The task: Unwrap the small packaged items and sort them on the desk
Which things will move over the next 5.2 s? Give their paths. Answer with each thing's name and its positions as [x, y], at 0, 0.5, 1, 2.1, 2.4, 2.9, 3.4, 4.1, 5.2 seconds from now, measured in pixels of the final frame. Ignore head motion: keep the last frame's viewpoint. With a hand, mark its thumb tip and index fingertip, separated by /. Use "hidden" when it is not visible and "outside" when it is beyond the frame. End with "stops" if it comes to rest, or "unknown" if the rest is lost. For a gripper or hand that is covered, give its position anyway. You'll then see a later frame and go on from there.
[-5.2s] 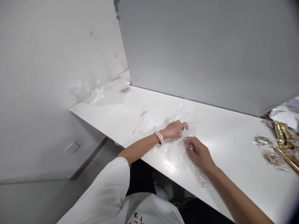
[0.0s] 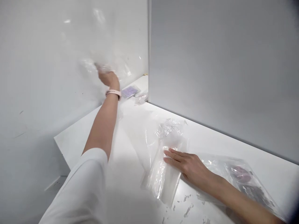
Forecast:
crumpled clear plastic wrappers: [123, 89] [140, 82] [138, 85] stops
purple square packet: [129, 92] [129, 92] [129, 92] [141, 114] [146, 121] [148, 133] [150, 132] [261, 194] [275, 191]
folded clear plastic sheet: [164, 171] [162, 169] [167, 177] [180, 185] stops
clear packet with red item: [142, 98] [142, 98] [142, 98] [142, 98] [142, 98] [165, 150] [166, 151] hidden outside
clear packet of metal trinkets: hidden [110, 117] [110, 117] [110, 117] [110, 117] [110, 117] [126, 130] [199, 184] [210, 177]
slim clear packet with dark pieces: hidden [111, 101] [111, 101] [111, 101] [111, 101] [115, 102] [128, 118] [203, 159] [199, 148]
right hand: [187, 166]/[165, 161] [183, 167]/[163, 160] [187, 173]/[166, 170] [158, 158]/[152, 157] [138, 125]/[137, 120] [141, 139]/[141, 138] [142, 142]/[141, 141] outside outside

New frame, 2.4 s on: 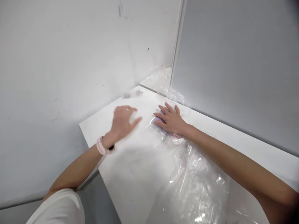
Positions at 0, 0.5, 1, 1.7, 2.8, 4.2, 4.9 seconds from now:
purple square packet: [164, 118] [166, 131] [168, 130] outside outside stops
clear packet with red item: [177, 138] [188, 154] [186, 152] hidden outside stops
clear packet of metal trinkets: [128, 110] [128, 110] [142, 125] [231, 203] [250, 200] stops
slim clear packet with dark pieces: [132, 95] [133, 95] [146, 113] [240, 174] [234, 159] stops
left hand: [140, 120]/[136, 113] [145, 100]/[139, 90] [149, 115]/[148, 111] [249, 190]/[232, 164] unknown
right hand: [156, 121]/[155, 116] [159, 137]/[158, 136] [159, 139]/[158, 138] outside unknown

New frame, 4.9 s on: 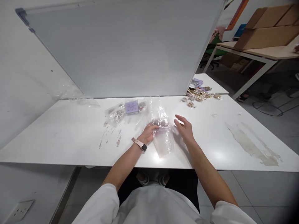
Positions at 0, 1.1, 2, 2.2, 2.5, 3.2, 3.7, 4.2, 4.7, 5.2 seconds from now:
large clear plastic wrapper: [162, 129] [181, 131] [182, 144] [190, 134] [193, 133] [191, 135] stops
brown square wrapped item: [157, 124] [167, 130] [154, 127] [151, 126] [147, 125] [149, 127] [150, 129] [155, 134] [175, 133] [184, 132]
pink round wrapped item: [164, 123] hidden hidden hidden [158, 129] [158, 129] [158, 129] [160, 130] hidden hidden
left hand: [161, 127]/[160, 123] [164, 130]/[156, 116] unknown
right hand: [174, 119]/[173, 116] [190, 121]/[193, 126] [172, 129]/[172, 133] [184, 125]/[184, 129] [212, 124]/[214, 129] [166, 143]/[162, 134] [168, 145]/[163, 137] [154, 141]/[154, 126] [172, 135]/[170, 134] [177, 132]/[178, 134]

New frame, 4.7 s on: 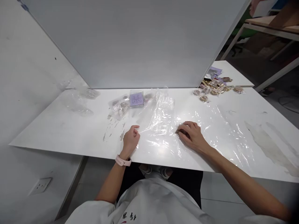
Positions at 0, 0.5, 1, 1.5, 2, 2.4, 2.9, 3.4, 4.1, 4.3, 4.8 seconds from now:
large clear plastic wrapper: [201, 134] [201, 134] [201, 134] [201, 134] [201, 134] [191, 131] [173, 151] [64, 112] [71, 98] [68, 102] [68, 102]
folded clear plastic sheet: [160, 115] [160, 115] [160, 115] [160, 115] [160, 115] [160, 115] [160, 115] [160, 115] [160, 115] [160, 115] [168, 126]
brown square wrapped item: [182, 131] [193, 131] hidden hidden hidden hidden hidden hidden hidden hidden hidden
left hand: [137, 133]/[139, 128] [137, 133]/[140, 130] [138, 132]/[140, 131] [138, 132]/[140, 132] [131, 119]/[133, 114] [220, 150]/[228, 144] [159, 144]/[168, 134] [65, 112]/[54, 111] [88, 101]/[80, 95] [91, 96]/[85, 89] [163, 135]/[162, 122]
right hand: [179, 133]/[176, 131] [185, 130]/[186, 132] [197, 99]/[212, 90] [198, 86]/[213, 79] [200, 127]/[199, 116] unknown

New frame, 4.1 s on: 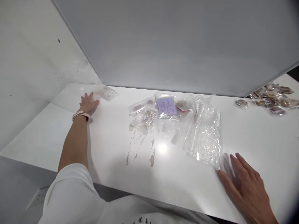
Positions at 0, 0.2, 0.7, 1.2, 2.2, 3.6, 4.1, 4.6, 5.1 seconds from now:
large clear plastic wrapper: [79, 96] [75, 105] stops
folded clear plastic sheet: [205, 137] [205, 137] [220, 152] [256, 162] outside [265, 181] [244, 211] [20, 107] [80, 98]
left hand: [100, 102]/[90, 94] [109, 99]/[102, 88] [231, 177]/[221, 153] outside/[284, 191] [298, 219]/[294, 192] [217, 149]/[212, 133] outside/[253, 185] [28, 126]/[14, 109] [90, 91]/[76, 90]
right hand: [221, 175]/[230, 156] [202, 158]/[212, 141] [251, 197]/[237, 187] [279, 173]/[251, 160] outside outside outside/[231, 211] [159, 194]/[148, 183] [148, 168]/[139, 165]

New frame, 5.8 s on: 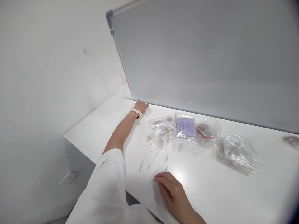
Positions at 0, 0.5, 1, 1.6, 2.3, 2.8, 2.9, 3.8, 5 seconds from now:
clear plastic strip with dark marks: [144, 109] [182, 135] [272, 214] outside outside outside outside outside [231, 223]
gold round wrapped item: hidden hidden hidden [228, 197] [241, 212] outside [247, 222] hidden outside
left hand: [144, 112]/[146, 110] [182, 130]/[177, 130] [261, 200]/[245, 177] [256, 187]/[247, 181] unknown
right hand: [162, 182]/[152, 182] [214, 189]/[204, 170] outside/[282, 185] outside outside outside outside outside/[298, 215] outside

